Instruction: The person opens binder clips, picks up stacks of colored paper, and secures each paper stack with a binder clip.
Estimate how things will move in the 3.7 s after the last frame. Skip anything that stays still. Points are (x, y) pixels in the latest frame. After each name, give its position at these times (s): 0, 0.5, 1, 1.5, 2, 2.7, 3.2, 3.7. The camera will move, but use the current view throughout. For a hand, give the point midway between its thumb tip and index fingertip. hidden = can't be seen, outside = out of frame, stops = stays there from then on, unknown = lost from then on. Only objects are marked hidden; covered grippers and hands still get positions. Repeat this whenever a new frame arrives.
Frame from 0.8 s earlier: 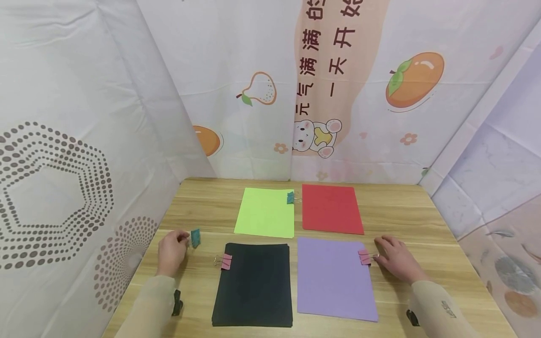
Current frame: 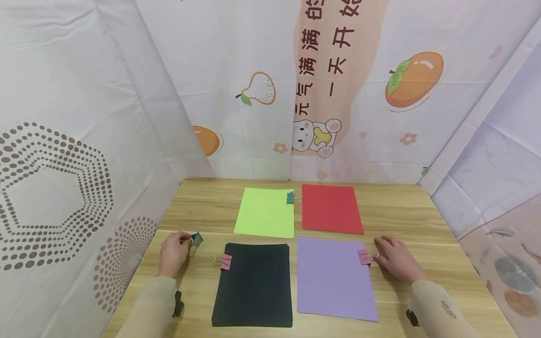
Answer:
left hand: (184, 242) (183, 239) (186, 235) (192, 241) (190, 245) (190, 248) stops

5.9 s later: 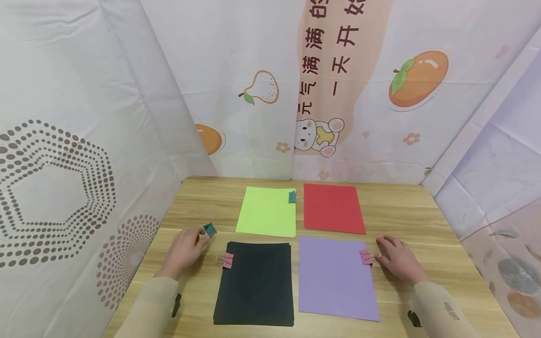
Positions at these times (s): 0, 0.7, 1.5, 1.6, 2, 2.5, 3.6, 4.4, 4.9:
teal binder clip: (210, 230) (216, 230) (229, 232) (231, 232) (237, 233) (242, 234) (249, 239) stops
left hand: (201, 238) (207, 238) (221, 240) (222, 240) (228, 240) (234, 242) (241, 246) stops

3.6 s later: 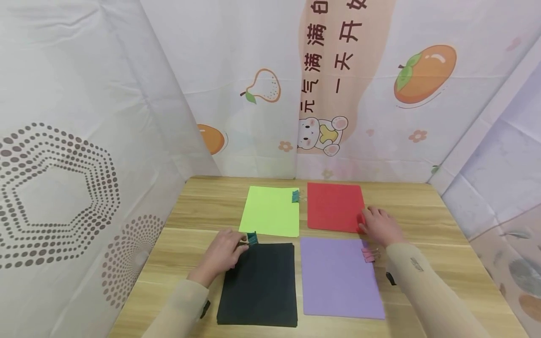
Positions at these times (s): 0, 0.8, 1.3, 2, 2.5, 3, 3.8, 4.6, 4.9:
right hand: (362, 221) (358, 219) (356, 221) (355, 223) (357, 223) (355, 228) (352, 227) (361, 222) (362, 218)

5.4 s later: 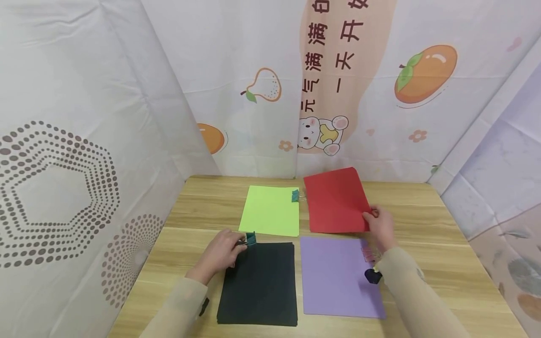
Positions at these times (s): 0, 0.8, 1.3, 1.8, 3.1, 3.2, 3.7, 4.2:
teal binder clip: (250, 238) (252, 235) (256, 232) (259, 231) (268, 231) stops
red paper stack: (336, 202) (330, 207) (325, 213) (320, 218) (310, 226) (309, 227) (306, 228) (303, 227)
left hand: (243, 245) (245, 243) (248, 240) (251, 239) (261, 240) stops
right hand: (365, 212) (360, 216) (356, 222) (351, 225) (340, 229) (340, 229) (337, 232) (333, 237)

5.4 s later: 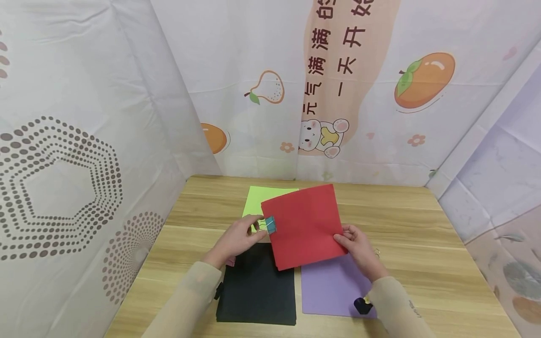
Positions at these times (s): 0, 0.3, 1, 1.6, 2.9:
teal binder clip: (270, 224) (275, 218) (297, 200) (309, 203) (315, 200)
red paper stack: (305, 226) (310, 223) (329, 210) (336, 210) (342, 210)
left hand: (264, 228) (264, 226) (262, 242) (253, 244) (243, 241)
right hand: (334, 236) (340, 233) (357, 225) (364, 224) (371, 218)

